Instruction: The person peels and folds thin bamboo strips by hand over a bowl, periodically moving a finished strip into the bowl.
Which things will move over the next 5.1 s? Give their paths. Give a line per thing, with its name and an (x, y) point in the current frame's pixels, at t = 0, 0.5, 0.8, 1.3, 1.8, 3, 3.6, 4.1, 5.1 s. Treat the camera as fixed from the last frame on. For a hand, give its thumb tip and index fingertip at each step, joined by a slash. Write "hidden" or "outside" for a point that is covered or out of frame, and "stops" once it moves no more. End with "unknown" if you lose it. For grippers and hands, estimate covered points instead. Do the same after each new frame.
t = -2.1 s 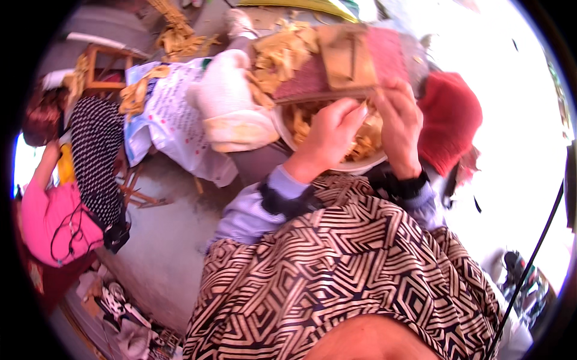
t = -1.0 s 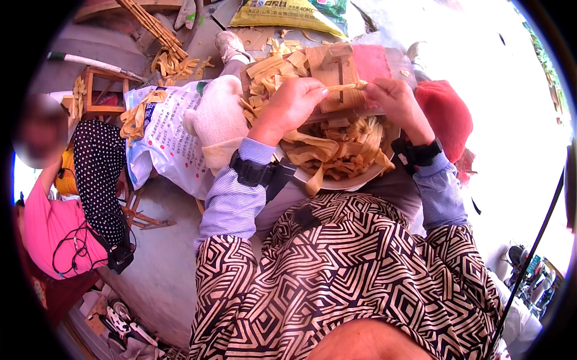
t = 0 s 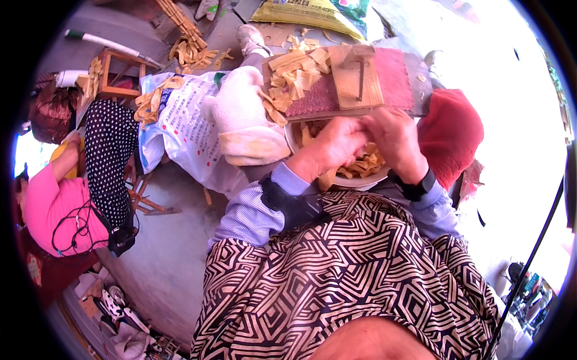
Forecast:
long thin tan strip: (368, 133) (397, 147) (407, 121) (390, 130) (376, 144) (359, 137) (363, 112) (354, 86) (420, 137)
left hand: (370, 134)/(375, 141) (383, 137)/(385, 142) (404, 144)/(410, 113) (386, 147)/(395, 137) (371, 149)/(376, 140) (342, 141)/(349, 135) (349, 117)/(353, 114) (338, 82)/(335, 80) (358, 149)/(359, 144)
right hand: (364, 123)/(369, 118) (392, 143)/(378, 147) (406, 120)/(403, 101) (388, 129)/(383, 114) (378, 141)/(358, 138) (370, 146)/(362, 117) (379, 110)/(373, 107) (376, 84)/(374, 79) (504, 109)/(500, 98)

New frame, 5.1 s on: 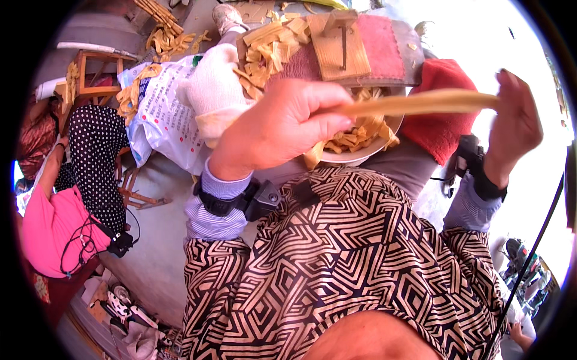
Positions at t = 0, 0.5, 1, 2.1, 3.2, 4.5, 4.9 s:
long thin tan strip: (415, 103) (422, 118) (378, 84) (363, 89) (358, 77) (366, 116) (352, 79)
left hand: (344, 120)/(344, 115) (408, 135)/(402, 138) (377, 101)/(388, 91) (360, 93)/(356, 85) (340, 95)/(340, 91) (355, 111)/(358, 120) (334, 79)/(340, 79)
right hand: (507, 77)/(502, 65) (440, 84)/(440, 80) (375, 84)/(371, 65) (359, 100)/(357, 92) (381, 82)/(381, 70) (376, 120)/(369, 111) (374, 78)/(368, 74)

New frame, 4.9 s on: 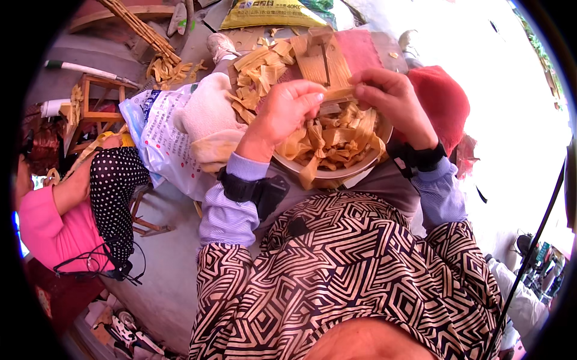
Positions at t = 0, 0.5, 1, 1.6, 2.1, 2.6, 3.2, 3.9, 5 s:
long thin tan strip: (338, 94) (324, 75) (342, 111) (364, 113) (345, 121) (350, 124) (355, 121) (337, 101) (330, 96)
left hand: (321, 95)/(327, 95) (308, 68)/(309, 69) (343, 100)/(350, 101) (347, 113)/(355, 112) (344, 134)/(347, 133) (347, 132)/(350, 113) (336, 134)/(340, 147) (317, 105)/(318, 107) (337, 105)/(344, 104)
right hand: (358, 89)/(352, 86) (349, 73)/(347, 67) (339, 87)/(347, 89) (346, 114)/(339, 116) (349, 122)/(342, 109) (351, 122)/(338, 123) (371, 104)/(369, 100) (364, 96)/(372, 107) (339, 102)/(341, 86)

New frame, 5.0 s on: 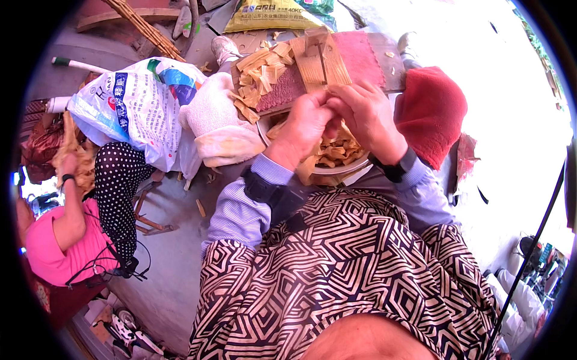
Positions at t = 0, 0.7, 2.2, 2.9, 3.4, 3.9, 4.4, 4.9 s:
long thin tan strip: (330, 97) (356, 102) (351, 112) (342, 122) (346, 109) (334, 132) (346, 137) (329, 76)
left hand: (337, 106)/(344, 106) (351, 122)/(357, 125) (348, 116)/(339, 124) (325, 135)/(329, 125) (343, 131)/(341, 123) (330, 129)/(332, 140) (337, 138)/(337, 145) (313, 79)/(314, 78)
right hand: (339, 103)/(341, 87) (350, 103)/(345, 98) (354, 119)/(353, 116) (355, 129)/(358, 114) (357, 126)/(352, 115) (355, 125)/(348, 107) (362, 141)/(358, 134) (351, 74)/(350, 73)

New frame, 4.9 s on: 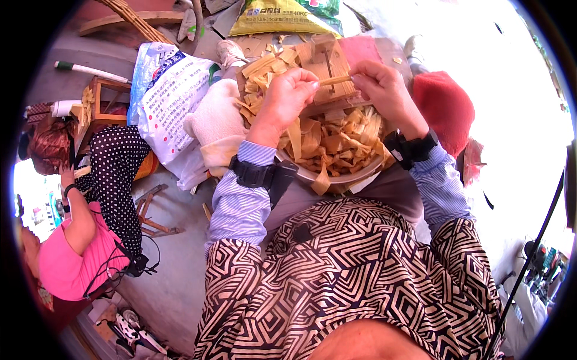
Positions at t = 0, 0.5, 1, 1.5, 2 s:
long thin tan strip: (334, 80) (328, 68) (362, 86) (400, 110) (386, 134)
left hand: (318, 83)/(319, 82) (317, 76)/(315, 79) (351, 112)/(351, 109) (336, 154)/(335, 151) (381, 148)/(387, 142)
right hand: (356, 79)/(355, 77) (364, 81)/(359, 77) (349, 108)/(345, 103) (477, 80)/(470, 80) (394, 105)/(396, 110)

